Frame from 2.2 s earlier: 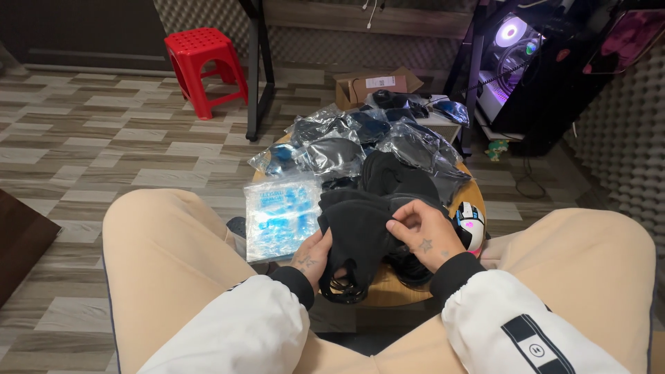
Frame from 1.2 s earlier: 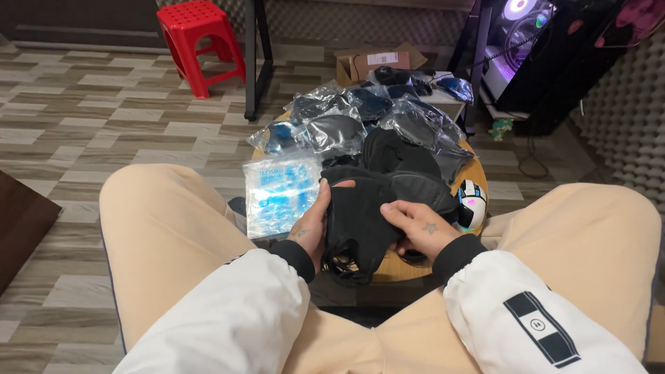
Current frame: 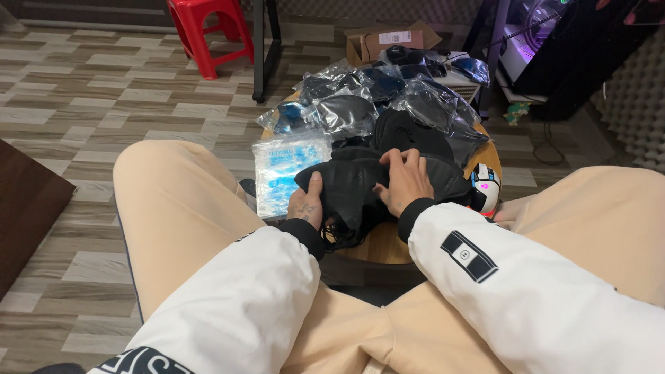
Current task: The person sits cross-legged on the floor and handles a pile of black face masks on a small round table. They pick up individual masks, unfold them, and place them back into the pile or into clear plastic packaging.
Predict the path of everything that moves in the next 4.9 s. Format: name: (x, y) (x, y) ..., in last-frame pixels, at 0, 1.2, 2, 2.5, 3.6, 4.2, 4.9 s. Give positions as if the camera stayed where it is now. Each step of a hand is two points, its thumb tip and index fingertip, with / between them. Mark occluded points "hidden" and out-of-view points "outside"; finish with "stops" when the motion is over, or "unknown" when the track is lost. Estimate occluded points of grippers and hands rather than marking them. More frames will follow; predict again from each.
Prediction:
stack of black face masks: (341, 195) (348, 195) (368, 206) (371, 209) (384, 189) (413, 178) (413, 179)
black face mask: (362, 162) (431, 165) hidden hidden hidden hidden hidden
left hand: (321, 171)/(317, 184) (324, 168)/(314, 178) (361, 174)/(358, 185) (371, 164)/(357, 183) (363, 188)/(361, 184) (278, 169)/(264, 165) (273, 176)/(247, 171)
right hand: (379, 189)/(386, 165) (467, 149)/(463, 144) (396, 191)/(402, 185) (390, 191)/(389, 197) (384, 189)/(392, 184) (414, 179)/(421, 177) (415, 181)/(421, 180)

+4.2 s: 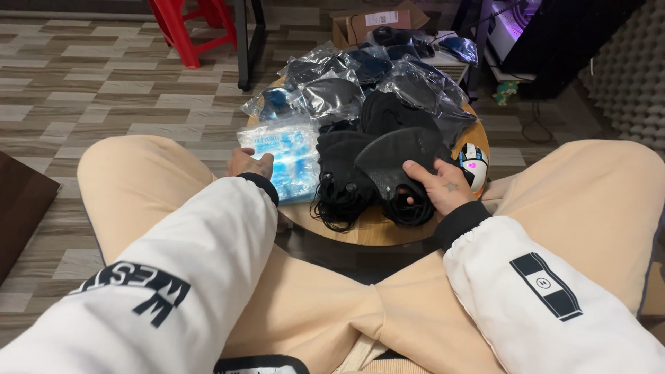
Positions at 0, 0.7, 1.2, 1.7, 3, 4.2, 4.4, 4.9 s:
stack of black face masks: (400, 162) (401, 163) (400, 164) (400, 165) (425, 130) (378, 180) (384, 160) (377, 156)
clear plastic bag: (283, 160) (282, 159) (279, 153) (283, 147) (356, 176) (376, 174) (385, 160) (378, 155)
left hand: (266, 159)/(251, 155) (260, 166)/(233, 162) (254, 156)/(249, 150) (281, 141)/(269, 145) (374, 169)/(366, 163) (400, 165)/(392, 127) (365, 138)/(347, 113) (370, 145)/(361, 136)
right hand: (401, 162)/(408, 161) (402, 165)/(409, 163) (401, 166)/(408, 165) (400, 170)/(408, 168) (429, 128)/(431, 116) (402, 182)/(397, 170) (413, 169)/(411, 159) (406, 160)/(409, 144)

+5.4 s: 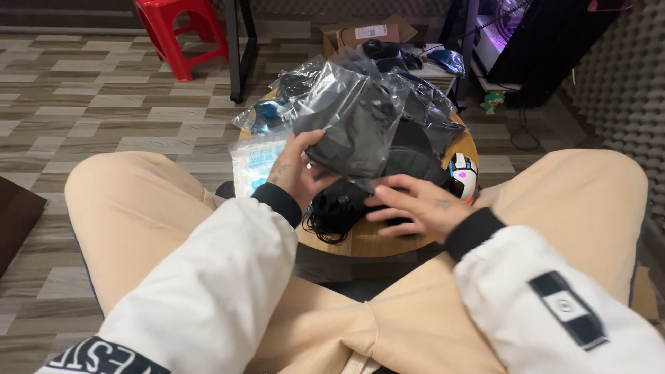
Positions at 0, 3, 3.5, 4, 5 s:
left hand: (325, 130)/(307, 129) (346, 205)/(346, 203) (348, 207)/(346, 204) (344, 204)/(343, 200) (347, 209)/(347, 204)

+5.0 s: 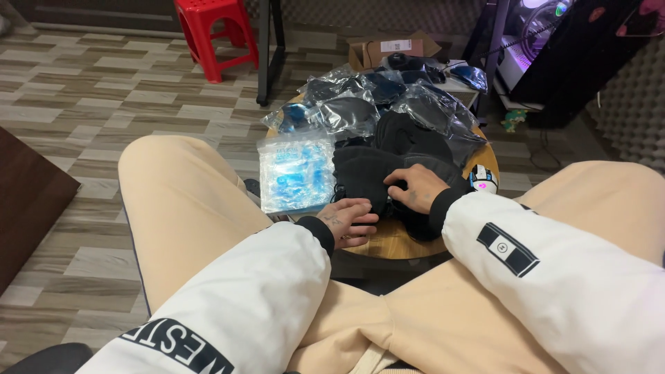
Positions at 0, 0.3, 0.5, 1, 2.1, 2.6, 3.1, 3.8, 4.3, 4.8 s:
stack of black face masks: (366, 175) (372, 181) (373, 182) (387, 189) (346, 199) (346, 201) (347, 203) (369, 206) (376, 213) (380, 205)
black face mask: hidden hidden hidden hidden (367, 165) (365, 165) (380, 157) (379, 202) hidden hidden
left hand: (368, 206)/(367, 202) (364, 207)/(365, 203) (358, 204)/(359, 200) (374, 167)/(358, 180) (341, 188)/(325, 197) (344, 194)/(331, 198) (337, 190)/(326, 197) (363, 183)/(354, 193) (359, 181)/(348, 195) (354, 166)/(367, 164)
right hand: (388, 187)/(385, 181) (402, 176)/(404, 166) (408, 175)/(408, 163) (420, 182)/(414, 180) (394, 184)/(386, 174) (385, 178)/(388, 168) (413, 154)/(413, 148) (407, 196)/(409, 193) (403, 195)/(405, 194) (403, 189)/(394, 193)

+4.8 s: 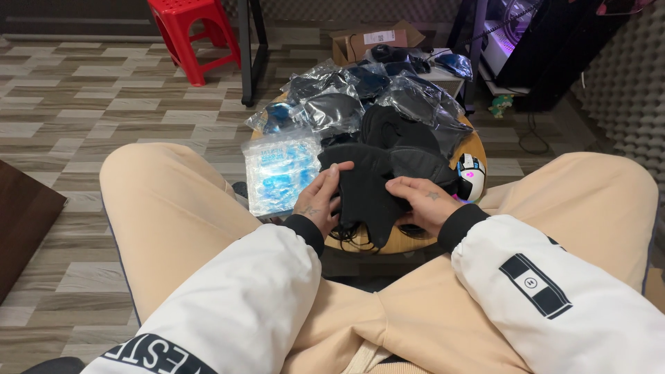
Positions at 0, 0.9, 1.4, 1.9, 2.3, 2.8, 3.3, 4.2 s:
stack of black face masks: (367, 203) (344, 200) (339, 201) (339, 201) (337, 200) (348, 197) (357, 197) (361, 204)
black face mask: hidden (354, 161) (354, 161) (358, 161) (376, 154) (369, 197) hidden hidden
left hand: (336, 165)/(350, 162) (333, 188)/(321, 199) (331, 186)/(320, 195) (326, 187)/(317, 194) (324, 186)/(315, 194) (334, 180)/(326, 188) (332, 154)/(326, 186) (326, 159)/(347, 157)
right hand: (389, 185)/(380, 189) (398, 189)/(394, 184) (374, 188)/(371, 177) (390, 162)/(393, 154) (409, 148)/(409, 144) (402, 180)/(402, 176) (391, 196)/(395, 196) (384, 192)/(378, 198)

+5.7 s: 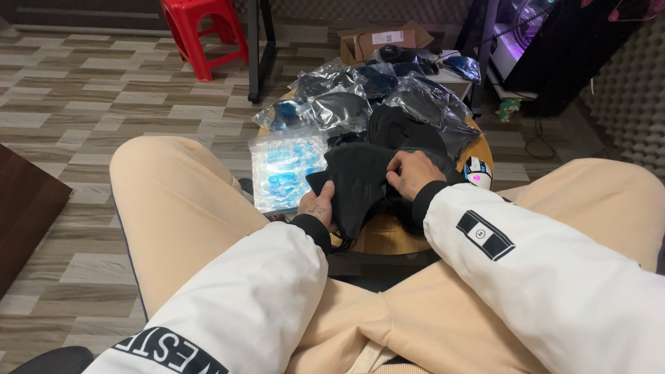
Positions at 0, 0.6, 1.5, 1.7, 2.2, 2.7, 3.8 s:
stack of black face masks: (348, 197) (346, 199) (344, 195) (341, 194) (364, 204) (367, 210) (371, 208)
black face mask: (362, 161) (363, 165) (399, 159) (412, 179) hidden hidden hidden
left hand: (332, 181)/(324, 189) (331, 182)/(322, 191) (322, 179)/(314, 189) (321, 178)/(315, 186) (349, 176)/(348, 184) (355, 168)/(342, 188) (340, 158)/(359, 163)
right hand: (389, 174)/(390, 171) (389, 167)/(400, 160) (435, 146)/(429, 140) (439, 165)/(435, 160) (397, 196)/(402, 195) (395, 192)/(396, 188) (396, 189)/(383, 189)

